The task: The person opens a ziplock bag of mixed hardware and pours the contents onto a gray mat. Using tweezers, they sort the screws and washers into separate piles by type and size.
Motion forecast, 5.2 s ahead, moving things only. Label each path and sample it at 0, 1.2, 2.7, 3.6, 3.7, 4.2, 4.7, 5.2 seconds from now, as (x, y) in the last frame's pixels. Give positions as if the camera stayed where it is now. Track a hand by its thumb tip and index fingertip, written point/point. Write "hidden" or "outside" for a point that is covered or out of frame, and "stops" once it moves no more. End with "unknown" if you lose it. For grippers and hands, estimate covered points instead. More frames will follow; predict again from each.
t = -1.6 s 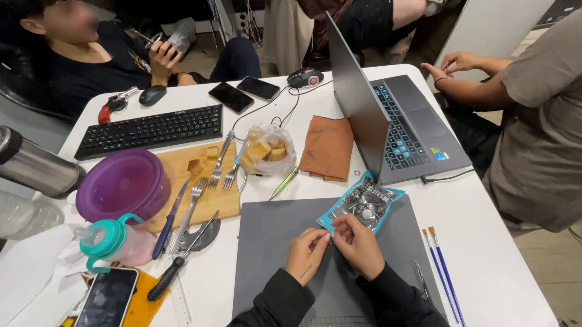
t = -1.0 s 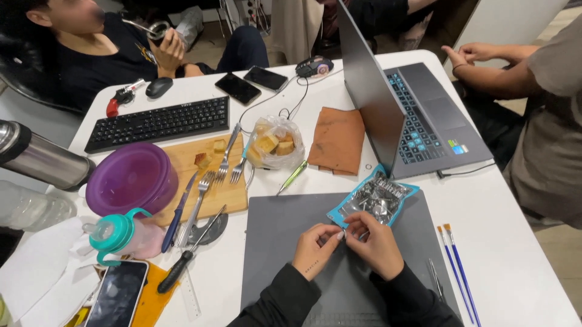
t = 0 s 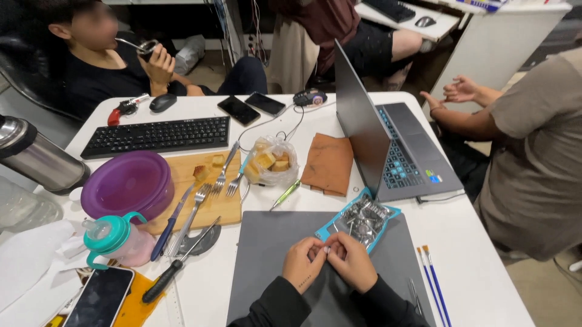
blue-edged clear ziplock bag of hardware: (360, 223) (354, 219) (351, 220) stops
left hand: (324, 250)/(324, 253) (319, 241)/(319, 236) (309, 244)/(314, 235) (319, 234)/(318, 235) (319, 234)/(319, 235) (321, 236)/(319, 238) (311, 233)/(311, 238) (323, 238)/(317, 242)

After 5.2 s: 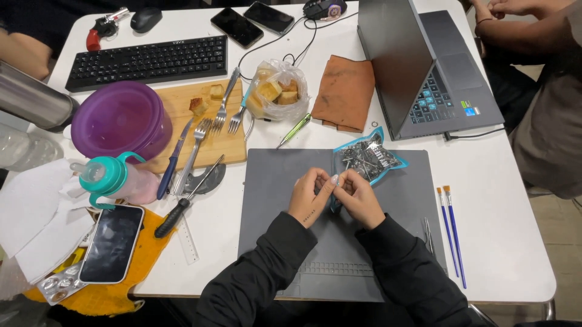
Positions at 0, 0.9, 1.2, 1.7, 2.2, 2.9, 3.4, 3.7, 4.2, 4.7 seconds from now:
blue-edged clear ziplock bag of hardware: (366, 162) (367, 159) (367, 158) (368, 158) (369, 158) (366, 160) (365, 159) (362, 158) (351, 163) (349, 164)
left hand: (335, 178)/(328, 182) (335, 180)/(331, 190) (329, 177)/(325, 187) (327, 179)/(323, 191) (331, 180)/(329, 190) (324, 176)/(322, 187) (323, 175)/(322, 185) (314, 171)/(314, 184) (302, 166)/(304, 175) (317, 176)/(313, 172)
right hand: (332, 185)/(338, 187) (337, 177)/(342, 186) (339, 177)/(339, 190) (341, 179)/(346, 192) (337, 175)/(340, 186) (334, 176)/(334, 185) (336, 175)/(333, 184) (342, 173)/(342, 186) (359, 161)/(351, 187) (418, 148)/(414, 154)

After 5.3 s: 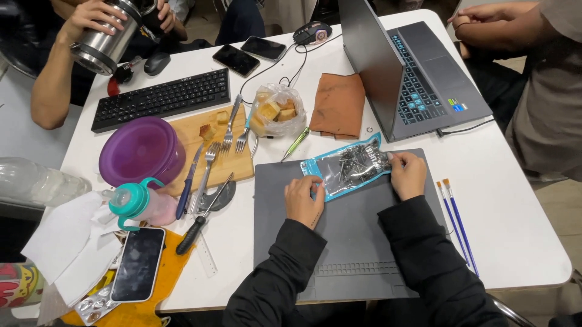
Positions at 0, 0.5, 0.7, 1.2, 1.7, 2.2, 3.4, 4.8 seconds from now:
blue-edged clear ziplock bag of hardware: (347, 168) (359, 168) (361, 169) (361, 170) (357, 171) stops
left hand: (322, 186)/(320, 185) (324, 185)/(323, 185) (324, 184)/(323, 184) (292, 173)/(304, 186) (287, 171)/(296, 189) (298, 172)/(303, 187) (290, 175)/(298, 188) (274, 183)/(282, 199)
right hand: (389, 155)/(392, 159) (405, 148)/(407, 151) (445, 145)/(436, 153) (423, 150)/(410, 160) (405, 149)/(402, 160) (396, 162)/(395, 167) (384, 177)/(390, 167) (382, 177)/(385, 167)

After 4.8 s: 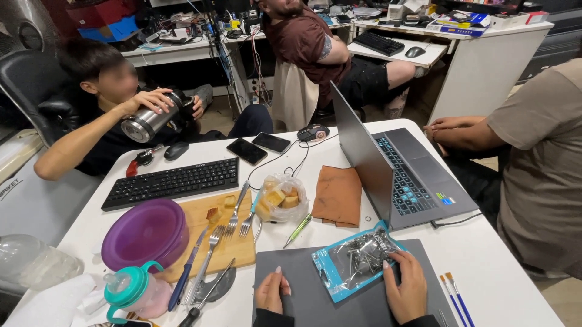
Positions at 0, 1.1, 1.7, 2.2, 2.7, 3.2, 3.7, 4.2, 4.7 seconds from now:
left hand: (278, 268)/(285, 287) (241, 274)/(251, 265) (241, 276)/(251, 268) (237, 279)/(248, 270) (258, 279)/(269, 268) (239, 285)/(251, 269) (265, 278)/(278, 269) (275, 273)/(285, 267) (282, 270)/(301, 283)
right hand: (388, 266)/(390, 256) (437, 268)/(422, 256) (439, 269)/(424, 257) (450, 273)/(436, 258) (439, 274)/(429, 255) (440, 273)/(434, 254) (409, 267)/(401, 255) (396, 262)/(389, 254) (396, 259)/(388, 253)

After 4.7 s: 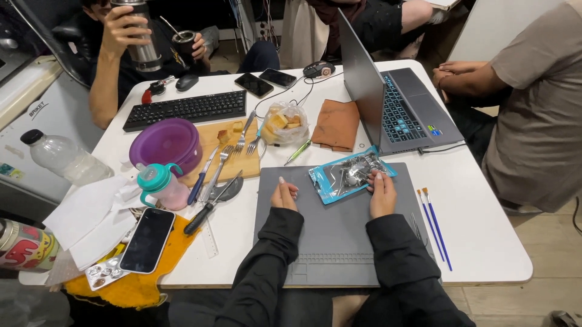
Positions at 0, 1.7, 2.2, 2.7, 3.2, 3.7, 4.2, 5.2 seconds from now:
left hand: (280, 179)/(296, 192) (241, 194)/(242, 180) unknown
right hand: (379, 175)/(373, 171) (423, 174)/(419, 164) (411, 173)/(410, 162) (350, 191)/(339, 176) (389, 180)/(361, 169) (392, 183)/(364, 173) (378, 188)/(361, 191) (376, 170)/(368, 175)

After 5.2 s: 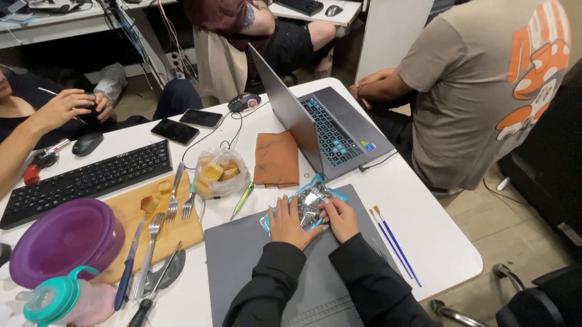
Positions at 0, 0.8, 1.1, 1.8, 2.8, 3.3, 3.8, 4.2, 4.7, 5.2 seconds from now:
blue-edged clear ziplock bag of hardware: (305, 207) (313, 206) (319, 204) (329, 213) (327, 213) (326, 211) (328, 211) (328, 211) (320, 214) (327, 211)
left hand: (325, 226)/(296, 197) (317, 226)/(304, 199) (322, 225)/(307, 201) (319, 246)/(288, 207) (296, 243)/(288, 211) (291, 235)/(283, 233) (290, 242)/(288, 240) (291, 245)/(287, 241) stops
right hand: (327, 199)/(320, 206) (343, 190)/(358, 189) (342, 184)/(338, 186) (349, 186)/(340, 191) (349, 184)/(338, 188) (340, 190)/(335, 191) (345, 191)/(336, 190) (347, 194)/(338, 192) (318, 216)/(318, 199) (321, 206)/(325, 203)

